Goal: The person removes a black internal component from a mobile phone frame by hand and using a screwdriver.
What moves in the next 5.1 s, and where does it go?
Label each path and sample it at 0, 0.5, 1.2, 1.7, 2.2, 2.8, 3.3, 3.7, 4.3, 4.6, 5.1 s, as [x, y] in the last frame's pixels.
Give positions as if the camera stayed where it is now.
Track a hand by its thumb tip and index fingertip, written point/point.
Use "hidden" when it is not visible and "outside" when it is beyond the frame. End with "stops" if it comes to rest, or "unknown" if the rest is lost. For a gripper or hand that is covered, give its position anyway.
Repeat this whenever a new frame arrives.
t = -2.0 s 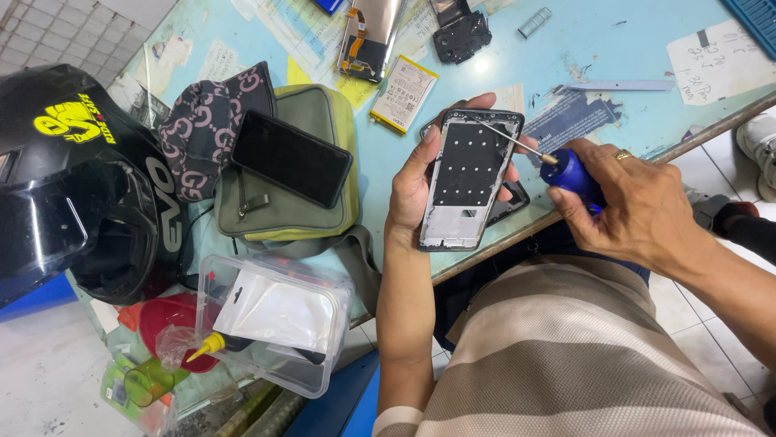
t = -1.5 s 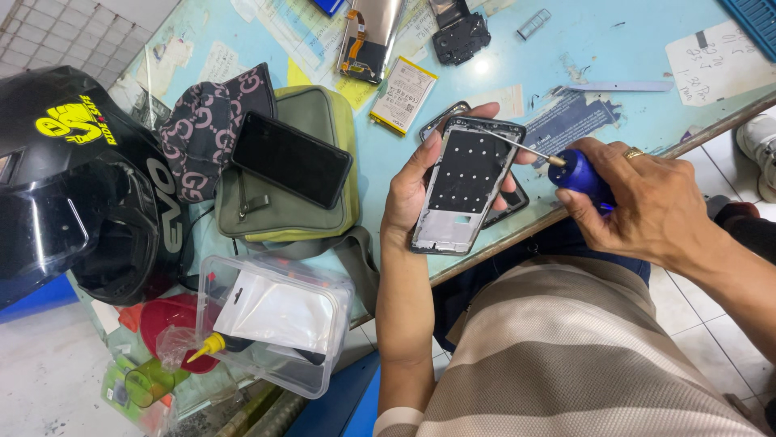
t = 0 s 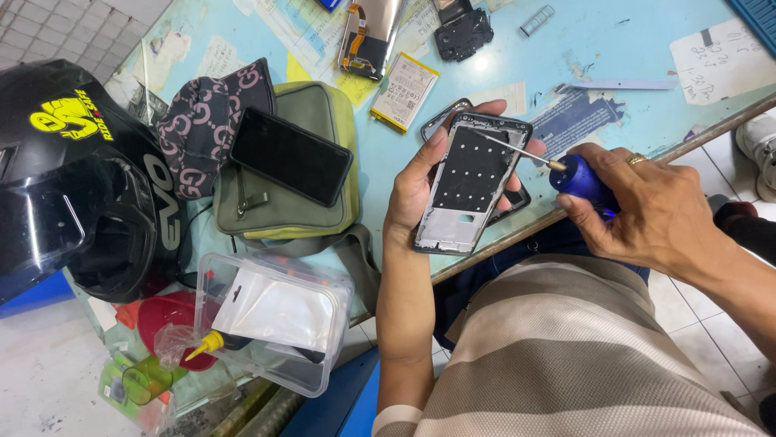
phone frame with black dotted sheet: [470, 183] [470, 180] [456, 179] [455, 179] [446, 171] [460, 164] [463, 164] [456, 159] [467, 164] [465, 163] [451, 167]
blue electric screwdriver: [580, 181] [577, 184] [600, 180] [599, 181] [595, 197] [564, 213] [559, 206] [561, 214] [562, 203] [563, 205] [586, 209]
left hand: [436, 132]/[498, 109] [431, 131]/[494, 106] [412, 129]/[474, 100] [409, 129]/[470, 96] [391, 118]/[448, 81] [465, 137]/[454, 104] [472, 136]/[466, 111] [456, 130]/[445, 101] [474, 135]/[467, 102] [472, 135]/[465, 102] [457, 137]/[453, 104]
right hand: [565, 199]/[579, 153] [561, 204]/[572, 161] [578, 198]/[597, 158] [580, 199]/[595, 155] [576, 214]/[592, 171] [545, 225]/[560, 185] [539, 218]/[554, 180] [543, 224]/[559, 188] [545, 214]/[561, 177] [546, 217]/[562, 180] [566, 224]/[585, 185]

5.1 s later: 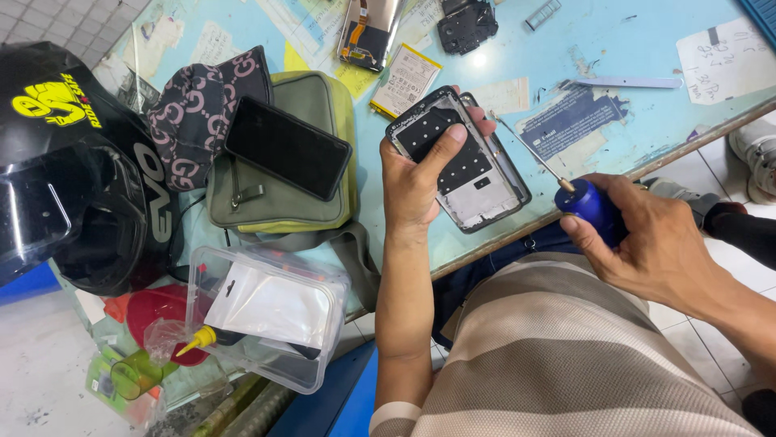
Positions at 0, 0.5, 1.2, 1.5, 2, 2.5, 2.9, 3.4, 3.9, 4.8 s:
phone frame with black dotted sheet: [453, 161] [442, 151] [451, 153] [451, 153] [439, 147] [450, 163] [451, 240] [419, 257] stops
blue electric screwdriver: [587, 208] [574, 225] [565, 219] [564, 217] [569, 230] [577, 147] [527, 152] [498, 268] stops
left hand: [461, 130]/[457, 95] [432, 116]/[421, 80] [431, 119]/[433, 79] [428, 118]/[435, 78] [403, 115]/[423, 77] [323, 203]/[402, 120] [402, 263]/[454, 220] [380, 273]/[422, 239] [378, 274]/[420, 240] [374, 273]/[414, 239]
right hand: [567, 222]/[586, 183] [557, 238]/[575, 198] [549, 229]/[565, 191] [548, 229]/[564, 190] [554, 244]/[565, 204] [533, 163]/[550, 127] [508, 194]/[518, 148] [492, 282]/[493, 247] [486, 280]/[488, 245] [495, 281]/[479, 266]

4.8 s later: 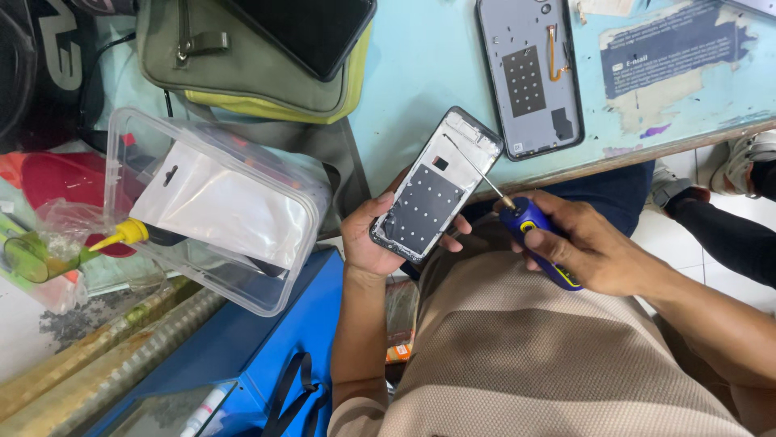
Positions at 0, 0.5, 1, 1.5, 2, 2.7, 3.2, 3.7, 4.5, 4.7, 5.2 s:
phone frame with black dotted sheet: [438, 185] [450, 193] [451, 192] [458, 187] [439, 180] [440, 186] [452, 191] [466, 195] [446, 178] [437, 174] [451, 186]
blue electric screwdriver: [530, 226] [536, 227] [533, 230] [531, 236] [584, 215] [570, 218] [569, 214] [560, 217] [583, 209] [609, 201] [561, 225]
left hand: [382, 195]/[439, 162] [393, 208]/[454, 171] [396, 209]/[455, 169] [403, 200]/[461, 169] [369, 204]/[436, 163] [376, 223]/[441, 164] [384, 221]/[455, 170] [402, 221]/[470, 180] [379, 208]/[447, 156] [369, 213]/[433, 149] [386, 187]/[462, 143]
right hand: [526, 237]/[504, 213] [525, 244]/[524, 205] [523, 247]/[523, 203] [526, 255]/[518, 209] [570, 233]/[567, 188] [552, 234]/[558, 193] [552, 232]/[560, 185] [547, 233]/[550, 184] [569, 226]/[562, 186] [597, 215]/[587, 175] [550, 244]/[544, 203]

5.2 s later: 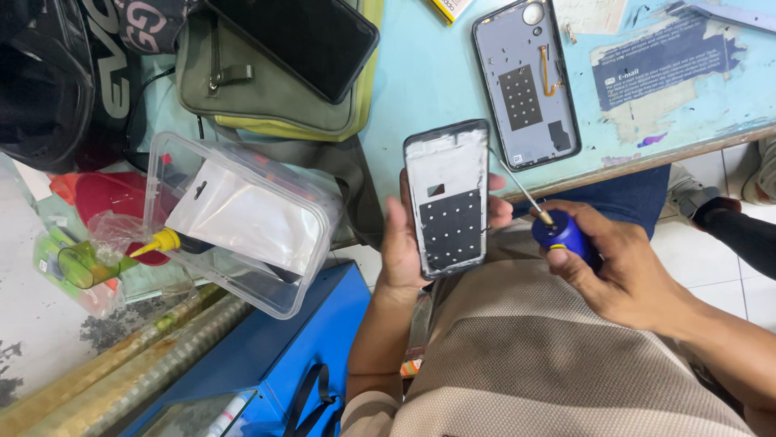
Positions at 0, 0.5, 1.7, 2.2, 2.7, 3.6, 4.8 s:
phone frame with black dotted sheet: [449, 199] [452, 207] [452, 209] [449, 207] [448, 210] [440, 215] [449, 224]
blue electric screwdriver: [561, 235] [537, 234] [528, 220] [527, 220] [533, 221] [598, 194] [603, 227]
left hand: [386, 201]/[459, 158] [399, 209]/[462, 170] [404, 202]/[465, 171] [399, 199]/[464, 170] [399, 196]/[467, 171] [403, 182]/[466, 180] [405, 187]/[476, 185]
right hand: [551, 254]/[544, 214] [525, 250]/[527, 210] [517, 239]/[523, 194] [517, 238]/[518, 192] [524, 238]/[522, 191] [591, 221]/[598, 163] [579, 252]/[582, 192]

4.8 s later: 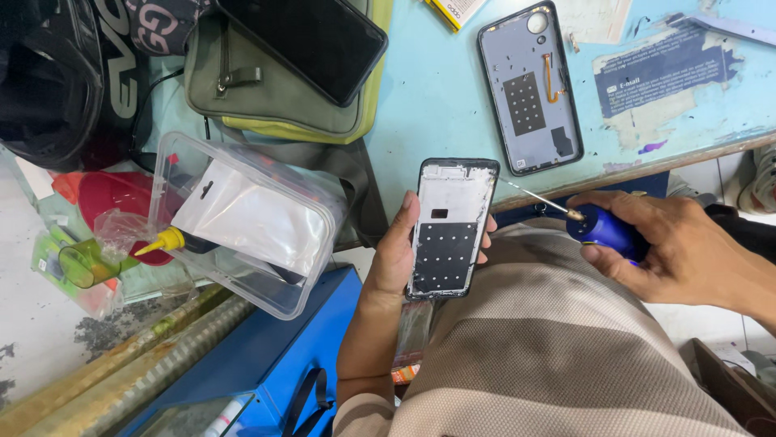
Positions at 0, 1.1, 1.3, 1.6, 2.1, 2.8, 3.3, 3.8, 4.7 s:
phone frame with black dotted sheet: [450, 227] [399, 158] [390, 158] [378, 155] [386, 142] [417, 137] [384, 155] [400, 149] [516, 184]
blue electric screwdriver: [601, 229] [593, 246] [579, 255] [575, 261] [569, 269] [547, 280] outside hidden hidden
left hand: [406, 191]/[475, 189] [321, 164]/[414, 121] [311, 175]/[398, 121] [297, 174]/[381, 116] [306, 163]/[391, 107] [338, 159]/[425, 105] [311, 165]/[371, 100] [327, 149]/[388, 85] [513, 167]/[508, 128]
right hand: [578, 254]/[580, 195] [583, 266]/[570, 227] [570, 278]/[562, 241] [564, 282]/[556, 245] [557, 290]/[549, 252] [536, 302]/[525, 256] [759, 86]/outside outside [585, 212]/[594, 194]

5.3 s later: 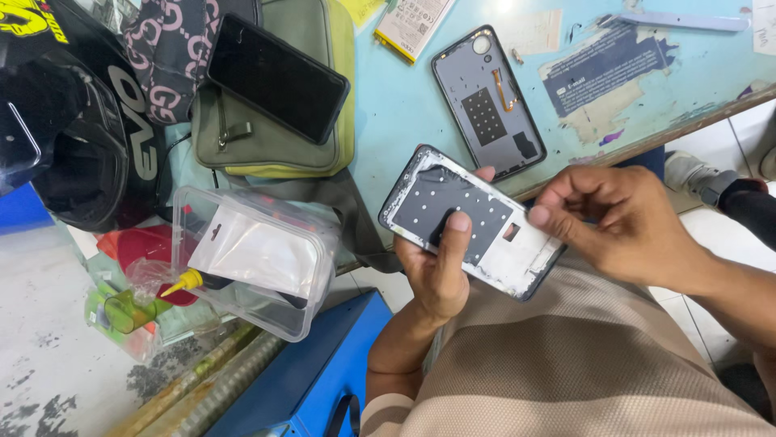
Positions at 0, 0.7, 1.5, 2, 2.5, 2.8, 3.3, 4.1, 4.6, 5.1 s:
phone frame with black dotted sheet: [470, 222] [446, 224] [469, 238] [470, 238] [471, 238] [468, 231] [437, 220] [432, 222] [437, 224] [439, 224]
flat metal tweezers: [681, 21] [681, 21] [535, 177] [529, 190] [529, 183] [524, 196] [520, 225] stops
left hand: [460, 217]/[467, 189] [434, 220]/[445, 167] [439, 233]/[473, 163] [461, 239]/[473, 161] [466, 240]/[475, 165] [475, 239]/[455, 165] [419, 228]/[410, 155] [407, 234]/[399, 156] [420, 238]/[405, 160] [424, 240]/[406, 160]
right hand: [540, 220]/[544, 219] [624, 93]/[625, 88] [508, 184]/[493, 163] [491, 197]/[486, 162] [497, 185]/[492, 163] [499, 198]/[499, 194] [502, 226]/[502, 226] [492, 227]/[483, 211] stops

